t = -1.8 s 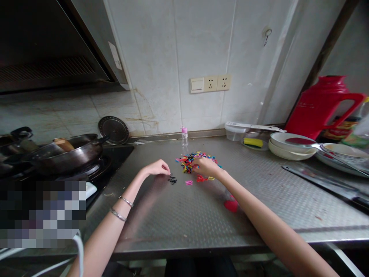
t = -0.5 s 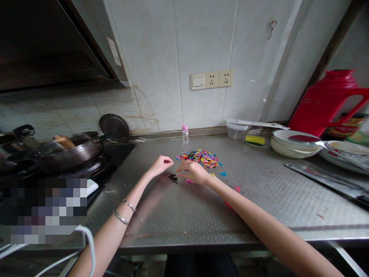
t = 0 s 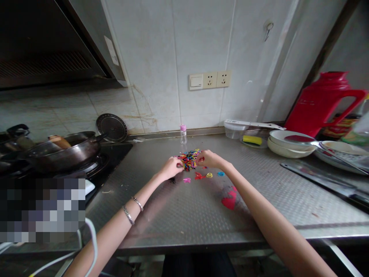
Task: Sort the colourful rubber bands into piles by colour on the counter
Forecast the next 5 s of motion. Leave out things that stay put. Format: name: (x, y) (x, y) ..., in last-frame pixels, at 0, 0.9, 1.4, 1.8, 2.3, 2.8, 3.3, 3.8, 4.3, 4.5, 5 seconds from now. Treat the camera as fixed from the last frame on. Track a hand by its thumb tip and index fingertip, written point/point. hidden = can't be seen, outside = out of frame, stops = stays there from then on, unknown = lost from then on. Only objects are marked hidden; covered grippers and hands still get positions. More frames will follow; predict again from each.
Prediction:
black rubber band: (183, 165) (171, 164) (171, 171) stops
left hand: (184, 168)/(184, 168) (171, 164)/(171, 165) (170, 164)/(168, 169) (170, 161)/(169, 165) (174, 165)/(175, 167) (180, 157)/(181, 158) (173, 155)/(175, 156) (173, 158)/(174, 158) (174, 158)/(175, 159) (174, 158)/(175, 159) (181, 154)/(182, 156)
right hand: (200, 163)/(197, 164) (190, 171)/(191, 171) (192, 166)/(192, 168) (178, 176)/(177, 177) (197, 163)/(195, 164) (198, 167)/(196, 168) (195, 164)/(193, 167) (181, 173)/(178, 172) (212, 151)/(210, 151) (220, 154)/(217, 154) (227, 158)/(223, 158)

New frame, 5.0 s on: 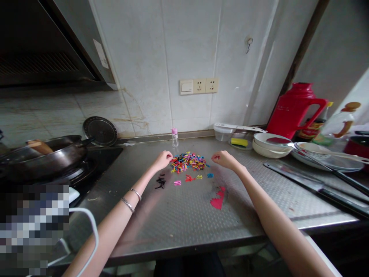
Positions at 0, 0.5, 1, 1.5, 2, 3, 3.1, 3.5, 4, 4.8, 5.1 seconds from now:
yellow rubber band: (172, 171) (172, 171) (172, 171) (172, 171) (172, 171) (172, 171) (172, 171) (173, 170) (172, 168) (172, 161) (172, 161)
blue rubber band: (172, 158) (206, 173) (209, 175) (209, 175) hidden hidden hidden hidden hidden hidden hidden
blue rubber band: (208, 165) (208, 165) (208, 165) (208, 166) (212, 172) (210, 175) (210, 175) hidden hidden hidden hidden
left hand: (172, 158)/(173, 160) (203, 173)/(205, 175) (204, 171)/(206, 171) (177, 156)/(180, 156) (174, 155)/(176, 156) (175, 163)/(176, 165) (174, 165)/(175, 166) (173, 168)/(176, 167) (173, 167)/(173, 168) (171, 161)/(171, 161) (172, 161)/(172, 162)
right hand: (216, 160)/(212, 161) (216, 162)/(213, 163) (214, 165)/(212, 165) (210, 166)/(210, 167) (215, 170)/(214, 172) (209, 163)/(208, 165) stops

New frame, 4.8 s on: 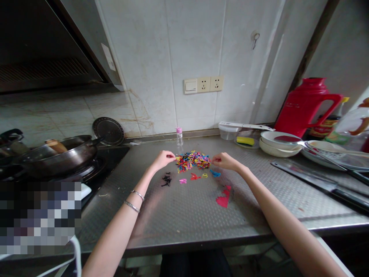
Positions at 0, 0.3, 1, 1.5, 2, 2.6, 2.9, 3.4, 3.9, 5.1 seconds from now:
yellow rubber band: (177, 159) (178, 160) (203, 170) (205, 175) (205, 175) hidden hidden hidden hidden hidden
left hand: (177, 159)/(176, 160) (177, 160)/(177, 160) (202, 169)/(202, 171) (204, 174)/(205, 174) (188, 160)/(188, 162) (189, 168)/(190, 169) (190, 171)/(192, 171) (195, 179)/(197, 175) (197, 179)/(199, 179) (172, 158)/(174, 159)
right hand: (213, 162)/(214, 165) (213, 163)/(214, 165) (214, 162)/(214, 165) (214, 170)/(212, 172) (212, 173)/(210, 175) (215, 175)/(210, 171) (216, 176)/(212, 175) (220, 172)/(217, 172) (207, 179)/(200, 177) (212, 165)/(209, 163)

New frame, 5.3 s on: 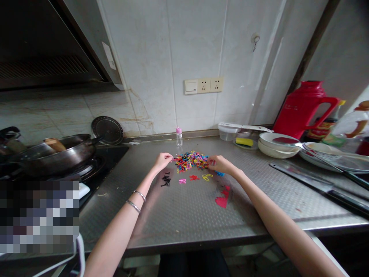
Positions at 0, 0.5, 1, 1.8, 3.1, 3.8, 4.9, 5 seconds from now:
left hand: (172, 158)/(174, 159) (174, 158)/(176, 160) (173, 157)/(174, 159) (177, 169)/(175, 171) (198, 173)/(199, 174) (190, 149)/(190, 150) (177, 155)/(177, 157) (178, 158)/(178, 160)
right hand: (210, 166)/(208, 164) (210, 165)/(207, 165) (209, 161)/(207, 162) (190, 178)/(186, 178) (210, 160)/(208, 161) (214, 163)/(210, 162) (211, 162)/(209, 164) (210, 168)/(209, 171)

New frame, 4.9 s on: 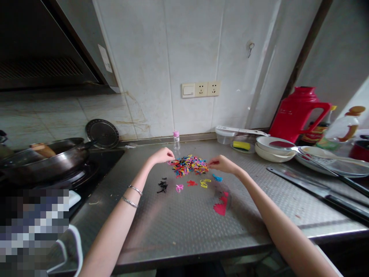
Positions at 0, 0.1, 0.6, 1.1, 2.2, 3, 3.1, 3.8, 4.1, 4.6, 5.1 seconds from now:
left hand: (175, 160)/(174, 162) (176, 163)/(175, 165) (176, 178)/(175, 178) (176, 178)/(176, 177) (175, 171)/(176, 173) (191, 183)/(191, 183) (191, 177)/(189, 179) (178, 174)/(177, 174) (179, 178)/(178, 178) (177, 177)/(178, 177) (181, 178)/(180, 178)
right hand: (209, 167)/(208, 168) (208, 173)/(207, 176) (208, 172)/(206, 173) (210, 171)/(207, 173) (209, 171)/(208, 174) (199, 175)/(196, 174) (198, 175)/(196, 174) (197, 171)/(196, 172) (193, 179)/(193, 181) (195, 175)/(194, 177) (199, 172)/(197, 174)

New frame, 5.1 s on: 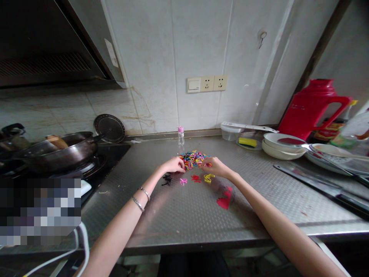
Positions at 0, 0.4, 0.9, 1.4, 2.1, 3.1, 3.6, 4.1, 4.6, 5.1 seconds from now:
red rubber band: hidden (182, 165) (181, 160) (195, 172) (196, 178) hidden hidden hidden hidden hidden
left hand: (185, 172)/(184, 172) (181, 167)/(182, 170) (182, 162)/(182, 164) (193, 172)/(193, 173) (194, 169)/(192, 173) (181, 156)/(179, 161) (179, 157)/(177, 161) (176, 165)/(174, 166) (177, 167)/(176, 168) (198, 159)/(198, 159)
right hand: (203, 167)/(201, 169) (204, 167)/(201, 168) (204, 167)/(201, 168) (205, 166)/(201, 167) (210, 165)/(207, 165) (205, 167)/(204, 167) (224, 164)/(223, 166) (223, 161)/(222, 163) (222, 159)/(220, 160) (222, 157)/(220, 159)

